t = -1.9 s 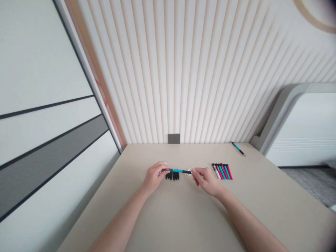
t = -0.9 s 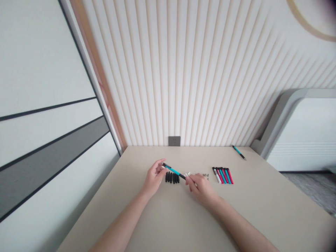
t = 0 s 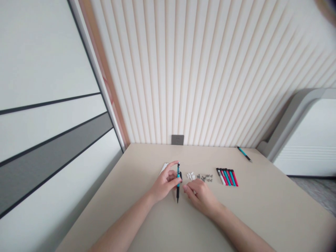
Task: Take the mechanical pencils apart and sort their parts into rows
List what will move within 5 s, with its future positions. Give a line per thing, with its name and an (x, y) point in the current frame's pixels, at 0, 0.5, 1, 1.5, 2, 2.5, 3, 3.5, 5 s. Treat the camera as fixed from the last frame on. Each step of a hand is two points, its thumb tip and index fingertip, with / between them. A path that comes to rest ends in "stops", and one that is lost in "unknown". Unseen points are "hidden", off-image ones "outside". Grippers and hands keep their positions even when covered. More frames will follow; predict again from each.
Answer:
teal and black mechanical pencil: (178, 182) (179, 184) (179, 182) (177, 181) (177, 179) (178, 171) (230, 146) (243, 153) (242, 154)
left hand: (182, 180)/(180, 164) (182, 181)/(181, 165) (182, 180)/(180, 164) (181, 178)/(179, 163) (179, 175)/(176, 161) (179, 174)/(173, 157) (179, 180)/(184, 181) stops
right hand: (185, 187)/(189, 197) (185, 188)/(189, 198) (184, 189)/(189, 199) (184, 189)/(190, 199) (183, 193)/(184, 197) (186, 186)/(187, 190) (234, 155)/(233, 158) (248, 160)/(248, 164) (250, 161)/(249, 163)

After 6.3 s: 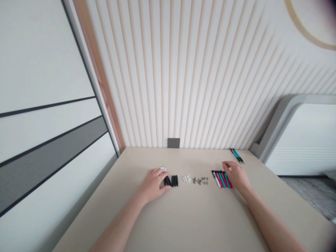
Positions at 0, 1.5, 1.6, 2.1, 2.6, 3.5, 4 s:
white pencil barrel with black top: (216, 178) (216, 178) (216, 178) (216, 178) (216, 178) (218, 178) (218, 167)
left hand: (169, 186)/(170, 174) (170, 185)/(168, 178) (170, 185)/(168, 178) (170, 185)/(171, 178) (170, 184)/(170, 177) (157, 174)/(158, 172) (154, 172)/(156, 173)
right hand: (224, 164)/(223, 165) (223, 166)/(221, 167) (223, 166)/(221, 167) (220, 167)/(219, 168) (214, 173)/(212, 171) (217, 169)/(216, 168) (221, 162)/(220, 160)

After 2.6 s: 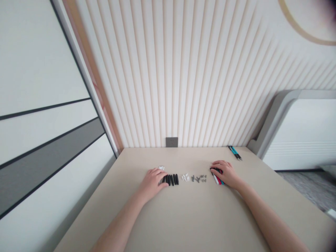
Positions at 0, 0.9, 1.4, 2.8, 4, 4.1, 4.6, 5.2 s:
white pencil barrel with black top: (215, 177) (216, 175) (215, 165) (218, 156) (180, 181) (178, 182) (175, 179) (172, 173)
thin white inner tube: hidden hidden (155, 175) (159, 168) (169, 174) (170, 175) (168, 174) (164, 172)
left hand: (168, 184)/(169, 176) (156, 173)/(157, 172) (152, 172)/(154, 172) (159, 169)/(160, 168) (169, 179)/(174, 177) (170, 180)/(175, 178) (171, 180)/(171, 180) (167, 176)/(167, 175)
right hand: (212, 170)/(210, 169) (215, 166)/(213, 166) (219, 160)/(217, 158) (217, 160)/(217, 157) (181, 185)/(180, 187) (181, 186)/(179, 187) (185, 181)/(181, 174) (185, 178)/(182, 178)

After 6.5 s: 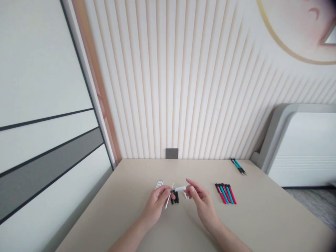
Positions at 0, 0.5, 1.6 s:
white pencil barrel with black top: (178, 189) (186, 203) (175, 189)
thin white inner tube: (170, 195) (179, 201) (195, 185)
left hand: (170, 189)/(174, 194) (177, 198)/(180, 204) (169, 189)/(169, 190)
right hand: (190, 188)/(184, 184) (185, 189)/(183, 199) (202, 183)/(197, 184)

